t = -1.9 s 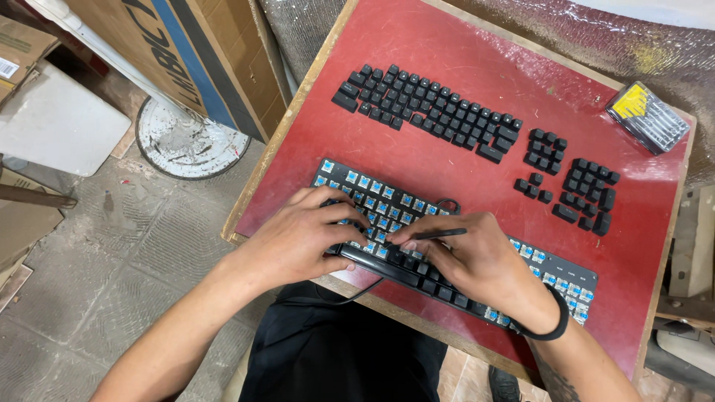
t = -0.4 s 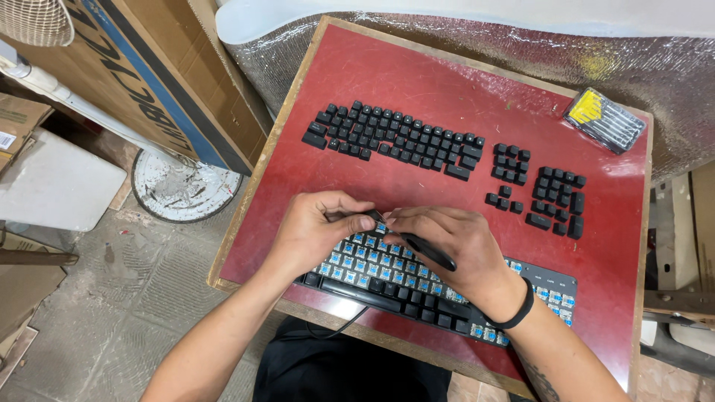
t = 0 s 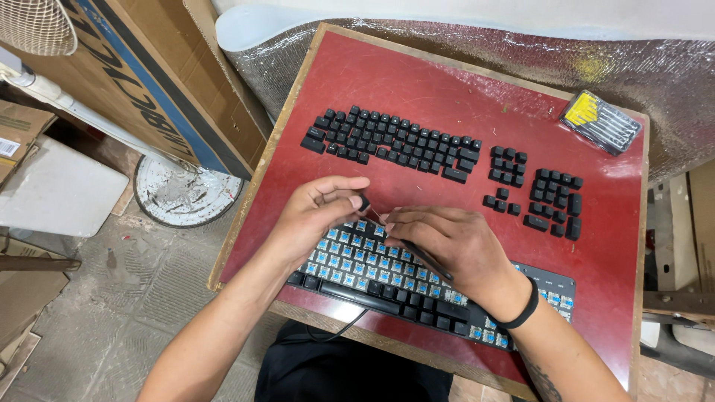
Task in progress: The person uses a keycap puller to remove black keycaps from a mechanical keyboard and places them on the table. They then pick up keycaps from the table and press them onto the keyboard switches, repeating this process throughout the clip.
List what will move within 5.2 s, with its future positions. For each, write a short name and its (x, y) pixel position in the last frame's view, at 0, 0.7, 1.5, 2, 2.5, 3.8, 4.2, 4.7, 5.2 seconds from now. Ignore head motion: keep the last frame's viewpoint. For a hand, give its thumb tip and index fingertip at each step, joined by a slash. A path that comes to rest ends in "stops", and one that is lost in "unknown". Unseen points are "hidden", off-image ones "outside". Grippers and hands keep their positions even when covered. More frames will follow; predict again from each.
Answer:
black wire keycap puller: (418, 252) (488, 196) (463, 198) (395, 272) (385, 280) (392, 289) (421, 252) (437, 238) (432, 249)
black keycap: (362, 203) (374, 170) (375, 163) stops
black keycap: (374, 288) (374, 288) (374, 288) hidden hidden hidden (382, 270) (381, 250) (378, 244)
left hand: (359, 204)/(365, 187) (370, 176)/(369, 163) (365, 177)/(360, 162) (354, 293)/(348, 269) (351, 297)/(348, 269) (350, 294)/(347, 269) (374, 288)/(364, 251) (380, 261)/(372, 247) (376, 251)/(369, 240)
right hand: (386, 234)/(387, 233) (455, 192)/(453, 180) (428, 201)/(424, 192) (382, 289)/(386, 281) (375, 292)/(381, 285) (372, 297)/(378, 292) (392, 269)/(387, 264) (391, 253)/(393, 241) (386, 254)/(393, 241)

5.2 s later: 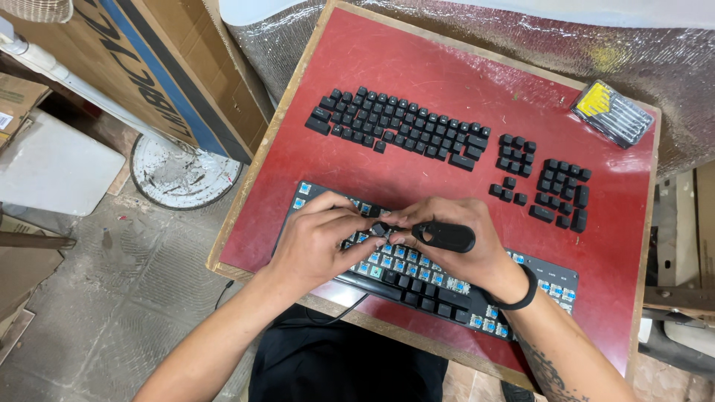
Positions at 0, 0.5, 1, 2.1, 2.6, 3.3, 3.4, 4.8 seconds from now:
black wire keycap puller: (436, 234) (456, 207) (438, 230) (439, 235) (482, 200) (479, 198) (477, 199) (495, 171)
black keycap: (380, 229) (373, 220) hidden hidden hidden hidden hidden (400, 208)
left hand: (378, 236)/(371, 225) (373, 226)/(367, 216) (387, 232)/(379, 227) (384, 243)/(368, 240) (371, 264)/(376, 260) (374, 257)/(367, 263) (375, 258)/(368, 264) (394, 218)/(402, 203)
right hand: (389, 238)/(396, 225) (402, 211)/(409, 207) (385, 234)/(432, 244) (394, 244)/(423, 253) (423, 220)/(474, 223) (418, 217)/(476, 219) (418, 216)/(473, 220) (436, 197)/(485, 205)

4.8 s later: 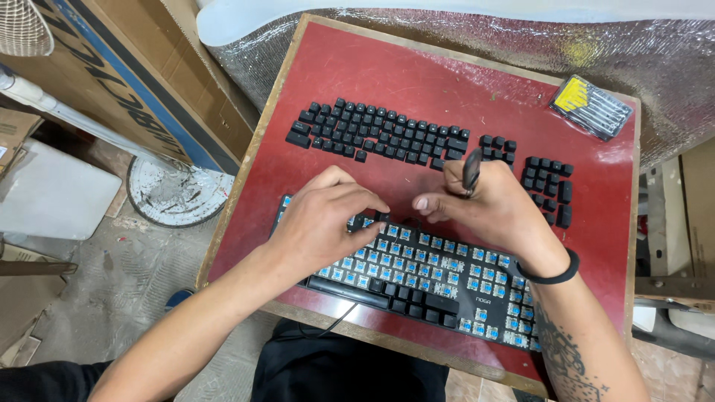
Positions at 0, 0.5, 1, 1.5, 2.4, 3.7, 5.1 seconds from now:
black wire keycap puller: (470, 174) (457, 133) (465, 122) (457, 128) (440, 199) (398, 284) (444, 246)
black keycap: (380, 217) (368, 185) (372, 173) (372, 162) stops
black keycap: (377, 286) (377, 286) (377, 286) (377, 286) (377, 286) hidden (372, 243)
left hand: (376, 226)/(383, 211) (365, 193)/(362, 182) (362, 176)/(357, 170) (368, 165)/(363, 163) (358, 226)/(351, 218) (356, 299)/(351, 280) (367, 248)/(367, 235)
right hand: (415, 204)/(463, 208) (460, 149)/(456, 175) (467, 145)/(450, 155) (459, 148)/(444, 155) (409, 225)/(409, 212) (381, 289)/(382, 287) (406, 251)/(394, 249)

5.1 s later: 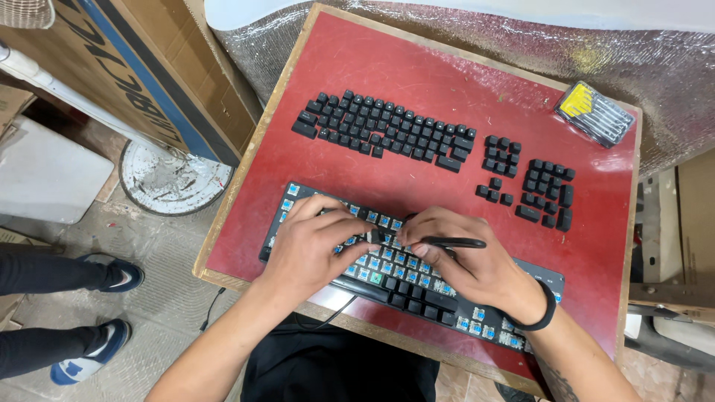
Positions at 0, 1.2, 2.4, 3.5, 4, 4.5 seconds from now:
black wire keycap puller: (447, 241) (447, 210) (454, 211) (446, 197) (515, 158) (514, 156)
black keycap: (374, 236) hidden hidden (398, 229) (383, 164) (388, 158)
left hand: (367, 241)/(369, 228) (372, 255)/(363, 255) (373, 274)/(364, 273) (397, 233)/(402, 220) (374, 170)/(379, 159) (379, 167)/(381, 153)
right hand: (409, 245)/(397, 242) (404, 251)/(457, 248) (407, 241)/(463, 243) (407, 231)/(453, 239) (488, 164)/(474, 206) (489, 166)/(479, 200)

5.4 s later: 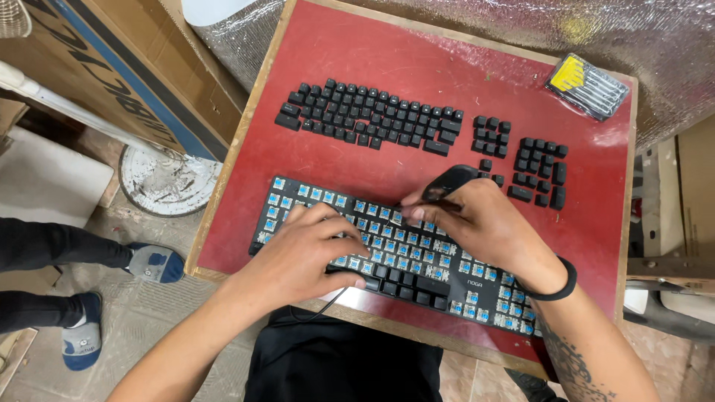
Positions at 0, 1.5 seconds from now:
black wire keycap puller: (446, 185) (397, 263)
right hand: (405, 210)/(403, 215) (376, 266)/(383, 271)

